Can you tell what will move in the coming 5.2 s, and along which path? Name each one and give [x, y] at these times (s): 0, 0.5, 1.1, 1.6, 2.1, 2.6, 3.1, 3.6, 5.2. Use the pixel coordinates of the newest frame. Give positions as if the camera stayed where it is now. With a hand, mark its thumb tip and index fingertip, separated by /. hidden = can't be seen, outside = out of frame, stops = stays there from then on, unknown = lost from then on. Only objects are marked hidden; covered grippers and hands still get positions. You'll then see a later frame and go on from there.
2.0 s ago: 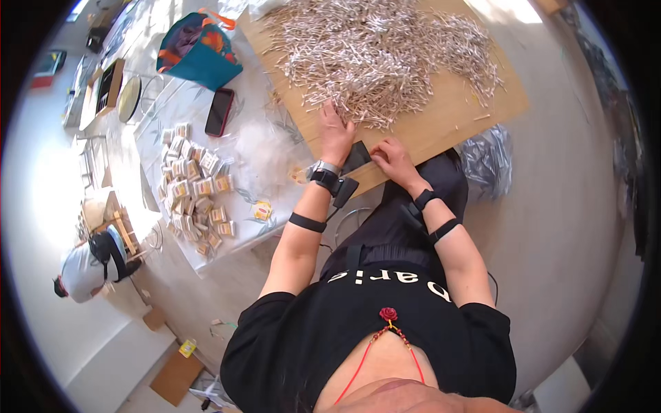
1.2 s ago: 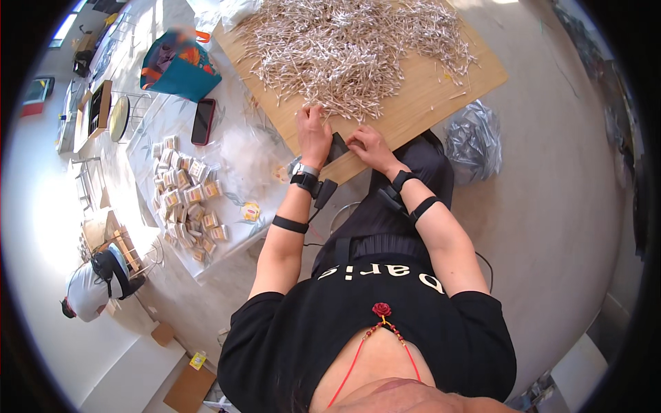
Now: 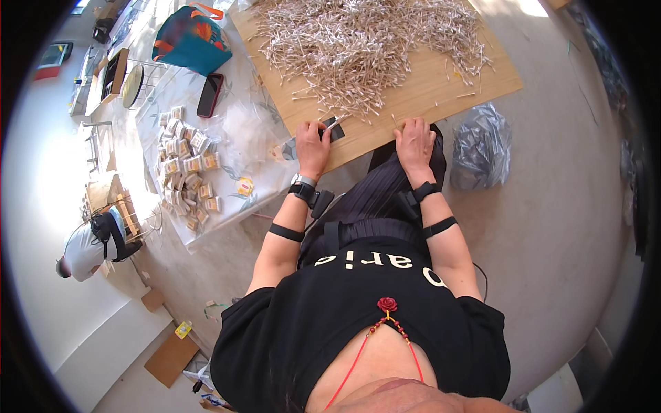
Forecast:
left hand: [328, 131]/[323, 128] [325, 133]/[322, 132] [339, 143]/[338, 141] [348, 149]/[346, 147] [327, 125]/[323, 121] [334, 135]/[331, 132] [346, 133]/[345, 130] [350, 142]/[350, 140] [342, 129]/[340, 125]
right hand: [396, 133]/[405, 126] [400, 128]/[406, 126] [393, 122]/[391, 109] [367, 134]/[369, 131] [368, 125]/[361, 119] [365, 126]/[361, 121] [369, 118]/[373, 116] [363, 121]/[364, 117] [370, 116]/[374, 113]

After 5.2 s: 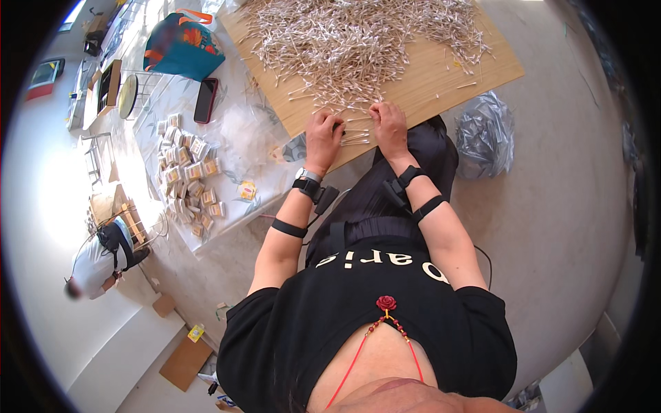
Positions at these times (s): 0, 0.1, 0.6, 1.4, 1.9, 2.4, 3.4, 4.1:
left hand: [342, 126]/[339, 123] [345, 127]/[342, 123] [343, 135]/[341, 132] [343, 138]/[340, 136] [333, 117]/[330, 115] [330, 120]/[326, 117] [333, 124]/[332, 121] [337, 127]/[338, 123]
right hand: [370, 112]/[373, 108] [369, 113]/[372, 109] [362, 120]/[364, 117] [359, 130]/[361, 126] [368, 123]/[370, 118] [357, 126]/[360, 121] [362, 118]/[365, 110] [353, 123]/[351, 119]

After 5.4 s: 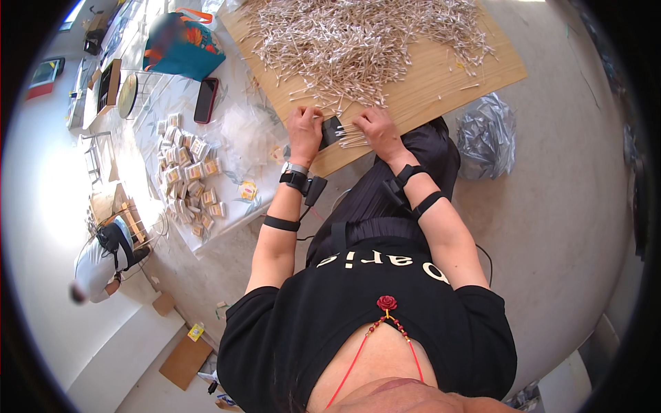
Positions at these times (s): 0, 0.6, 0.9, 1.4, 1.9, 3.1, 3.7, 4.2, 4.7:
left hand: [320, 119]/[318, 114] [329, 124]/[327, 120] [339, 122]/[336, 119] [343, 124]/[341, 120] [340, 132]/[339, 129] unknown
right hand: [363, 125]/[357, 121] [373, 110]/[377, 104] [378, 109]/[382, 104] [371, 109]/[373, 106] [366, 122]/[360, 119] [378, 143]/[373, 138] [374, 141]/[366, 134] [374, 139]/[368, 130] unknown

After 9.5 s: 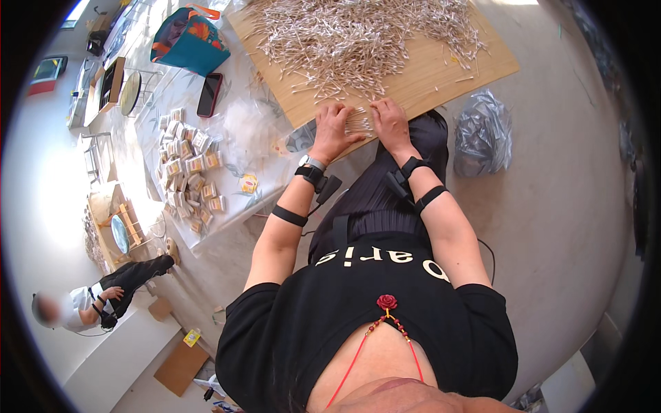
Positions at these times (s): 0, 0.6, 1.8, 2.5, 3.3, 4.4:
left hand: [362, 138]/[354, 111] [363, 131]/[352, 111] [354, 137]/[328, 115] [352, 135]/[329, 115] unknown

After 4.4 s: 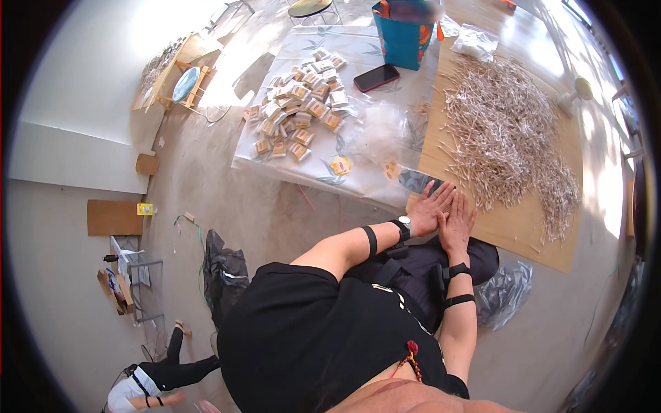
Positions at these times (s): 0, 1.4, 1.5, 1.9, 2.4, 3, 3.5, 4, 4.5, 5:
small yellow label card: [340, 165] [340, 165] [340, 165] [340, 165] [338, 164] [389, 170] [444, 199] stops
left hand: [447, 215]/[454, 191] [425, 210]/[433, 188] [419, 207]/[427, 186] [339, 170]/[331, 160] [337, 171]/[330, 161] [377, 164]/[375, 162] [439, 195]/[437, 192] [443, 199]/[438, 190] [443, 200]/[440, 190] [429, 211]/[433, 185]

